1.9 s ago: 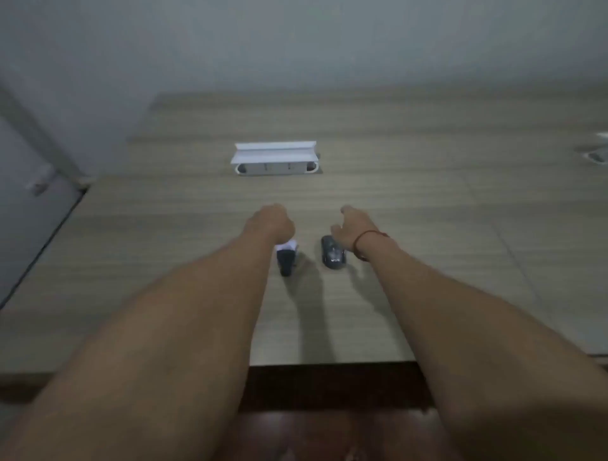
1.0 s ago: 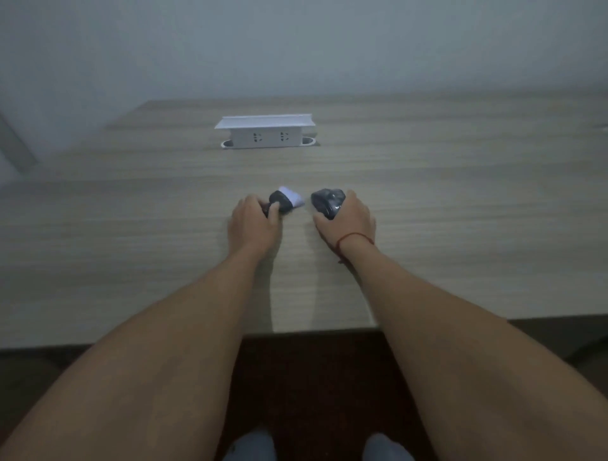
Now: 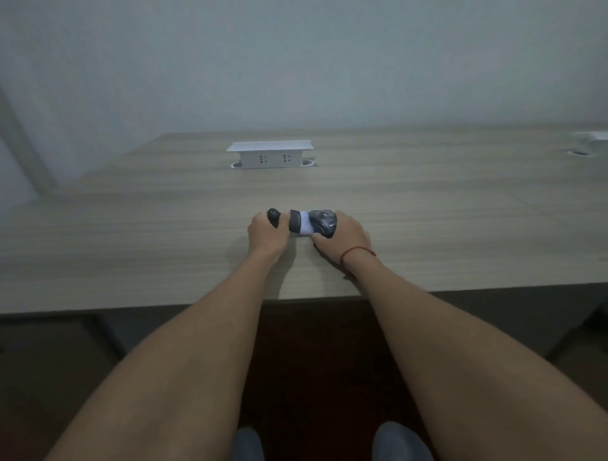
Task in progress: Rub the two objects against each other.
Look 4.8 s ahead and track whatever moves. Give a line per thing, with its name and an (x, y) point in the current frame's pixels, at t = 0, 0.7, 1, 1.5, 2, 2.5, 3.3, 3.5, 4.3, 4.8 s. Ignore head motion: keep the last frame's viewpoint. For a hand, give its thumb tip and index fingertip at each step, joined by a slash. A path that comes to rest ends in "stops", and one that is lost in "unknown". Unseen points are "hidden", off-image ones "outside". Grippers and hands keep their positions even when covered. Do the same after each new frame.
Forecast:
black-handled brush with white bristles: (293, 221) (293, 220) (301, 226) (292, 215) (292, 218) (286, 213) (306, 205) (307, 207) (306, 199) (291, 213)
left hand: (286, 210)/(284, 223) (286, 208)/(287, 224) (296, 214)/(295, 225) (288, 204)/(279, 211) (287, 204)/(280, 212) (281, 199)/(270, 205) (300, 185)/(290, 193) (307, 188)/(297, 203) (307, 188)/(300, 199) (291, 201)/(283, 209)
right hand: (310, 235)/(326, 225) (327, 214)/(329, 217) (327, 214)/(329, 217) (325, 215)/(327, 221) (325, 217)/(327, 218) (318, 219)/(328, 227) (311, 239)/(316, 226) stops

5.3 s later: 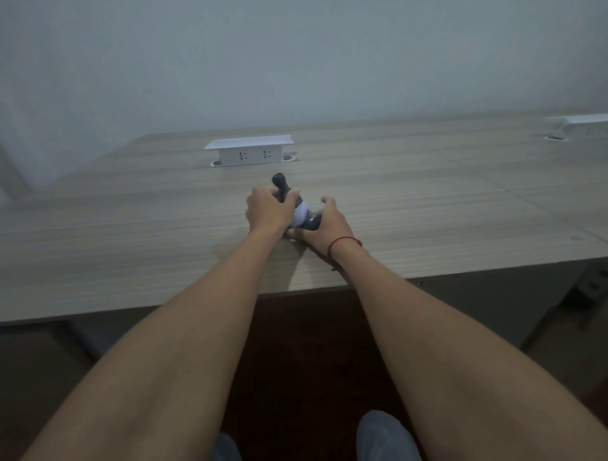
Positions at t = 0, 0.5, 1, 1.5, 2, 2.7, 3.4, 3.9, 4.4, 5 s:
black-handled brush with white bristles: (292, 199) (285, 199) (271, 195) (267, 203) (264, 210) (273, 202) (276, 197) (267, 210) (267, 201) (271, 206)
black computer mouse: (306, 222) (302, 220) (297, 224) (293, 225) (302, 221) stops
left hand: (297, 187)/(288, 197) (287, 186)/(278, 193) (269, 184)/(266, 193) (268, 193)/(261, 202) (268, 197)/(259, 204) (278, 190)/(269, 196) (275, 188)/(271, 196) (270, 198)/(264, 207) (267, 191)/(263, 200) (273, 194)/(265, 202)
right hand: (286, 234)/(321, 197) (286, 234)/(303, 221) (301, 237)/(307, 207) (298, 212)/(307, 204) (291, 211)/(321, 204) (290, 215)/(309, 204) (284, 229)/(308, 202) (291, 228)/(304, 205) (290, 233)/(303, 206) (294, 234)/(308, 206)

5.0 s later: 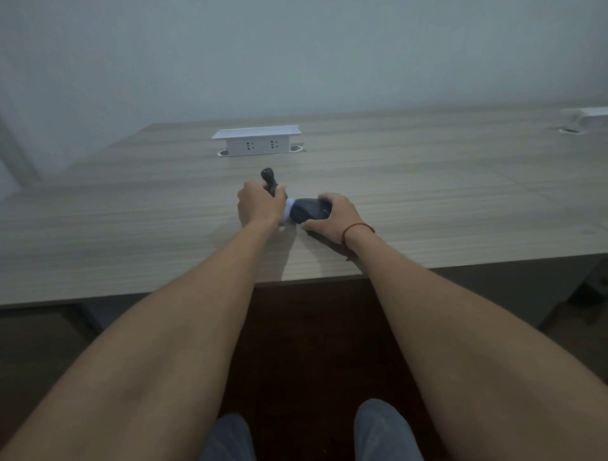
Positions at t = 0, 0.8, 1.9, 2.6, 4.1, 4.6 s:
black-handled brush with white bristles: (279, 195) (278, 203) (282, 204) (292, 215) (281, 195) (272, 202)
left hand: (281, 184)/(274, 191) (279, 191)/(273, 203) (287, 194)/(279, 203) (296, 206)/(291, 213) (284, 185)/(282, 195) (274, 188)/(266, 198)
right hand: (302, 223)/(316, 196) (305, 202)/(318, 196) (307, 203)/(320, 198) (312, 198)/(324, 195) (305, 231)/(308, 199) (304, 223)/(317, 187)

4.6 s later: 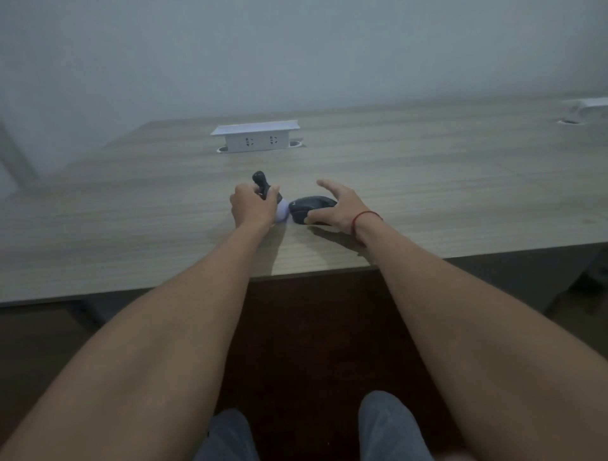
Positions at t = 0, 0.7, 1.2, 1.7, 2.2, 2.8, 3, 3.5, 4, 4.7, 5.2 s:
black-handled brush with white bristles: (273, 197) (286, 197) (286, 192) (293, 186) (285, 198) (285, 200) (286, 204) (289, 200) (275, 197) (284, 189) (304, 174)
left hand: (274, 183)/(267, 193) (289, 186)/(284, 199) (287, 178)/(282, 190) (294, 174)/(288, 183) (291, 187)/(287, 200) (291, 191)/(286, 198) (293, 191)/(284, 200) (296, 187)/(285, 196) (281, 188)/(269, 195) (291, 177)/(278, 181) (311, 164)/(303, 171)
right hand: (305, 217)/(317, 181) (316, 185)/(325, 186) (320, 187)/(321, 184) (301, 212)/(315, 196) (317, 197)/(316, 190) (319, 196)/(317, 198) (318, 196)/(314, 201) (318, 195)/(313, 206) (300, 211)/(316, 194) (305, 219)/(329, 181) (304, 216)/(336, 177)

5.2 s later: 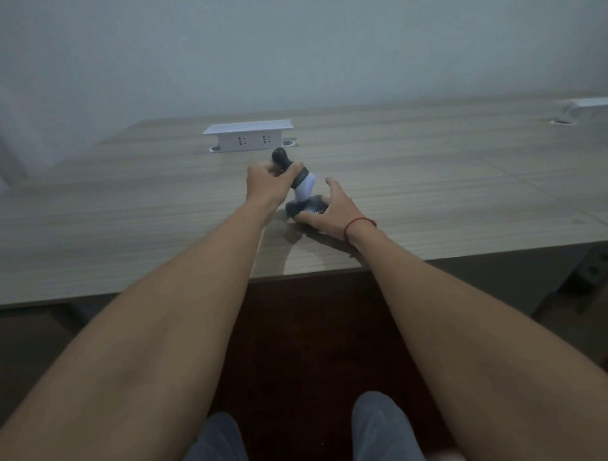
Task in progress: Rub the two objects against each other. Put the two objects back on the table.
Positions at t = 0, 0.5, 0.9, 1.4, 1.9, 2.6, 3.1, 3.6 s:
black-handled brush with white bristles: (295, 174) (300, 178) (267, 197) (282, 202) (284, 197) (276, 210) (270, 206) (263, 201)
black computer mouse: (307, 209) (311, 208) (306, 205) (309, 206) (312, 204) (311, 200) (303, 196) (308, 197)
left hand: (302, 164)/(294, 171) (313, 169)/(300, 177) (274, 187)/(264, 195) (292, 191)/(283, 199) (294, 187)/(286, 193) (284, 199)/(268, 206) (266, 194)/(251, 204) (274, 200)/(256, 207)
right hand: (295, 217)/(327, 178) (293, 216)/(332, 179) (292, 210)/(325, 180) (308, 196)/(313, 194) (310, 194)/(311, 201) (305, 187)/(326, 182) (292, 198)/(306, 190) (297, 202)/(311, 193)

